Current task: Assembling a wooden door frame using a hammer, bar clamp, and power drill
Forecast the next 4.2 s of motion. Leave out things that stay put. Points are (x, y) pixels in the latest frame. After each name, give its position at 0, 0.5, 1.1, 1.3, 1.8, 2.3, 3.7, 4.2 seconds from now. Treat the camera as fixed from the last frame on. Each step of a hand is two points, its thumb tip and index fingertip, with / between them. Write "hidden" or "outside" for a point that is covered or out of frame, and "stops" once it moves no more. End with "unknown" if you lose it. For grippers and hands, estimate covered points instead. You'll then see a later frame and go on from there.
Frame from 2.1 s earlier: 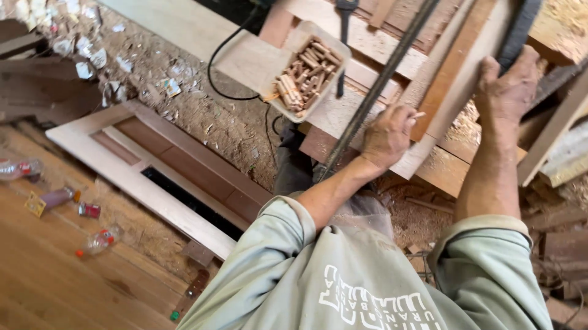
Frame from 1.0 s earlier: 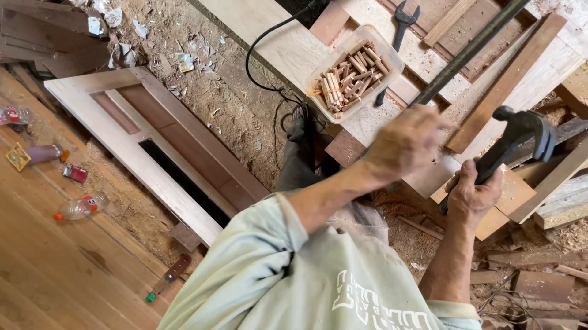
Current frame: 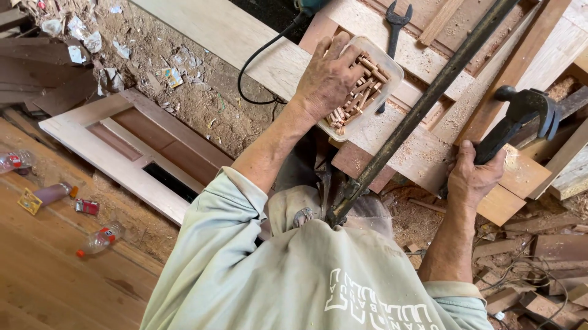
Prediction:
black claw hammer: (498, 138) (502, 137) (505, 137) (508, 136) (527, 152) (508, 202) (513, 186) (502, 192)
small wooden dowel: hidden (361, 75) (375, 121) (385, 132) (420, 146) (485, 154) (471, 142) (471, 145)
left hand: (350, 70)/(346, 77) (361, 80)/(356, 74) (379, 127)/(382, 113) (392, 137)/(393, 127) (415, 145)/(422, 142) (485, 157)/(478, 148) (469, 145)/(471, 142) (467, 147)/(472, 142)
right hand: (469, 139)/(476, 147) (472, 140)/(476, 147) (474, 142)/(477, 149) (476, 144)/(479, 149) (498, 159)/(492, 163) (493, 206)/(489, 206) (505, 200)/(519, 182) (494, 202)/(510, 186)

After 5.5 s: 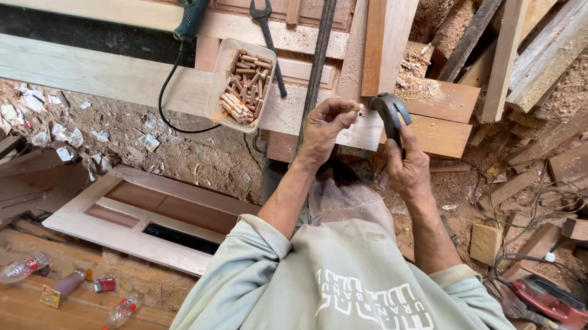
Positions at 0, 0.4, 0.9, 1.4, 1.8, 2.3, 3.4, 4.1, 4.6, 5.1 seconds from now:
black claw hammer: (393, 130) (400, 125) (412, 152) (415, 162) (409, 157) (401, 143) (384, 136) (379, 129) (380, 133) (376, 136)
small wooden dowel: (356, 108) (341, 110) (360, 112) (363, 110) (365, 110) (364, 114) (358, 118) (358, 118) (358, 118) hidden
left hand: (358, 111)/(354, 103) (340, 113)/(339, 106) (359, 113)/(360, 108) (363, 112)/(362, 107) (364, 117)/(365, 104) (363, 116)/(357, 94) (349, 123)/(333, 96) (358, 133)/(360, 139) (359, 136)/(363, 125) (360, 138)/(363, 127)
right hand: (392, 141)/(397, 121) (387, 141)/(402, 116) (402, 167)/(413, 150) (407, 177)/(416, 161) (406, 173)/(409, 158) (400, 164)/(409, 140) (388, 163)/(385, 146) (384, 158)/(386, 132) (383, 159)/(382, 136) (384, 158)/(380, 137)

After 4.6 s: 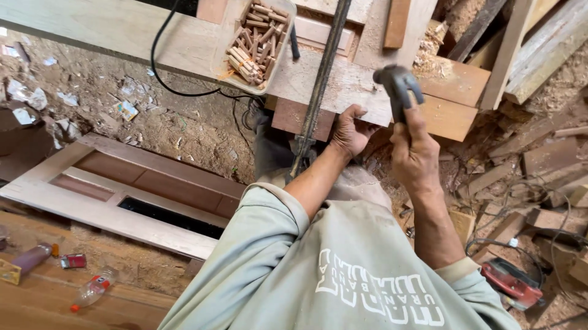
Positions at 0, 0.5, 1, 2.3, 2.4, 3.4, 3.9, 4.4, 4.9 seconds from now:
black claw hammer: (400, 101) (394, 104) (391, 103) (387, 102) (396, 100) (430, 111) (428, 114) (419, 121) (419, 121)
left hand: (363, 111)/(366, 101) (363, 113)/(366, 103) (363, 112)/(365, 103) (361, 113)/(364, 104) (361, 112)/(363, 104) (368, 108)/(367, 116) (373, 129)/(373, 134) (333, 114)/(332, 121) (144, 56)/(154, 60)
right hand: (400, 128)/(401, 104) (400, 128)/(398, 106) (392, 128)/(393, 105) (398, 129)/(393, 116) (397, 127)/(399, 105) (412, 138)/(436, 117) (415, 137)/(439, 119) (419, 119)/(449, 106) (320, 77)/(337, 63)

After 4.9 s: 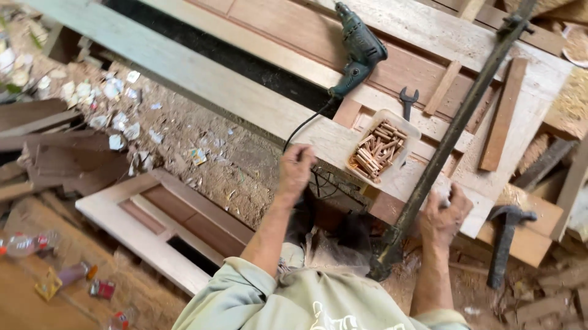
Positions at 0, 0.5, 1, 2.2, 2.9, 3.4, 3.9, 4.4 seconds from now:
black claw hammer: (503, 243) (503, 243) (503, 243) (503, 243) (503, 243) (491, 232) (455, 269) (313, 110)
clear plastic tub of wooden dowels: (381, 147) (381, 147) (357, 130) outside stops
green corded power drill: (361, 46) (361, 46) (361, 46) (361, 45) (314, 20) (287, 11) (294, 12) (293, 14)
left hand: (314, 148)/(316, 151) (337, 126)/(331, 124) (344, 131)/(339, 141) (364, 28)/(324, 15) (328, 18)/outside (307, 28)/outside (286, 45)/(287, 21) (282, 65)/(276, 18)
right hand: (437, 190)/(453, 183) (433, 189)/(436, 187) (435, 190)/(434, 188) (394, 136)/(398, 135) (428, 150)/(437, 155) (478, 234)/(502, 240) (494, 251)/(480, 255) (303, 120)/(323, 106)

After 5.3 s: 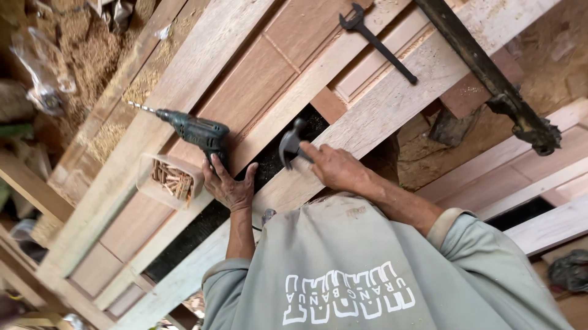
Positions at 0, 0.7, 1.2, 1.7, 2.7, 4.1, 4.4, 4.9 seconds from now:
black claw hammer: (303, 151) (301, 141) (306, 144) (297, 162) (328, 167) (328, 167) (334, 189) (316, 187)
black open-end wrench: (379, 44) (379, 44) (379, 44) (379, 44) (453, 97) (525, 182) (521, 182) (516, 172)
left hand: (257, 164)/(213, 154) (258, 163)/(215, 153) (258, 162)/(215, 153) (257, 164)/(214, 155) (280, 153)/(248, 138) (350, 173)/(341, 144) (334, 164)/(313, 140) (305, 169)/(295, 139)
right hand: (312, 166)/(302, 145) (307, 168)/(298, 143) (310, 165)/(307, 141) (306, 179)/(301, 155) (461, 129)/(452, 127) (505, 196)/(496, 196) (502, 199)/(494, 200) (493, 185)/(488, 181)

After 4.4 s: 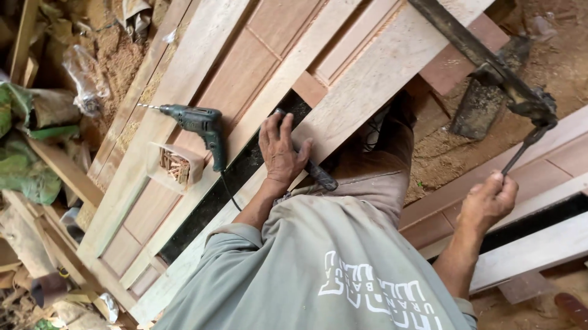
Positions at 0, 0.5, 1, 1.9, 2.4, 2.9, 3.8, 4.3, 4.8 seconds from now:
black claw hammer: (301, 158) (291, 161) (252, 128) (235, 113) stops
black open-end wrench: (517, 154) (514, 144) (513, 136) (511, 136) (528, 109) (543, 122) (544, 100) (547, 94) outside
short thin wooden strip: outside outside outside outside outside outside outside (278, 20) (263, 58)
left hand: (311, 139)/(289, 115) (285, 146)/(275, 116) (249, 113)/(239, 87) (279, 108)/(269, 91) (284, 104)/(273, 87) (296, 40)/(281, 29) outside unknown
right hand: (499, 175)/(491, 178) (492, 162)/(488, 159) (496, 147)/(485, 146) (493, 123)/(476, 135) (527, 85)/(520, 97) (500, 128)/(493, 127) (523, 129)/(528, 126) (526, 127)/(538, 117) (470, 18)/(471, 8)

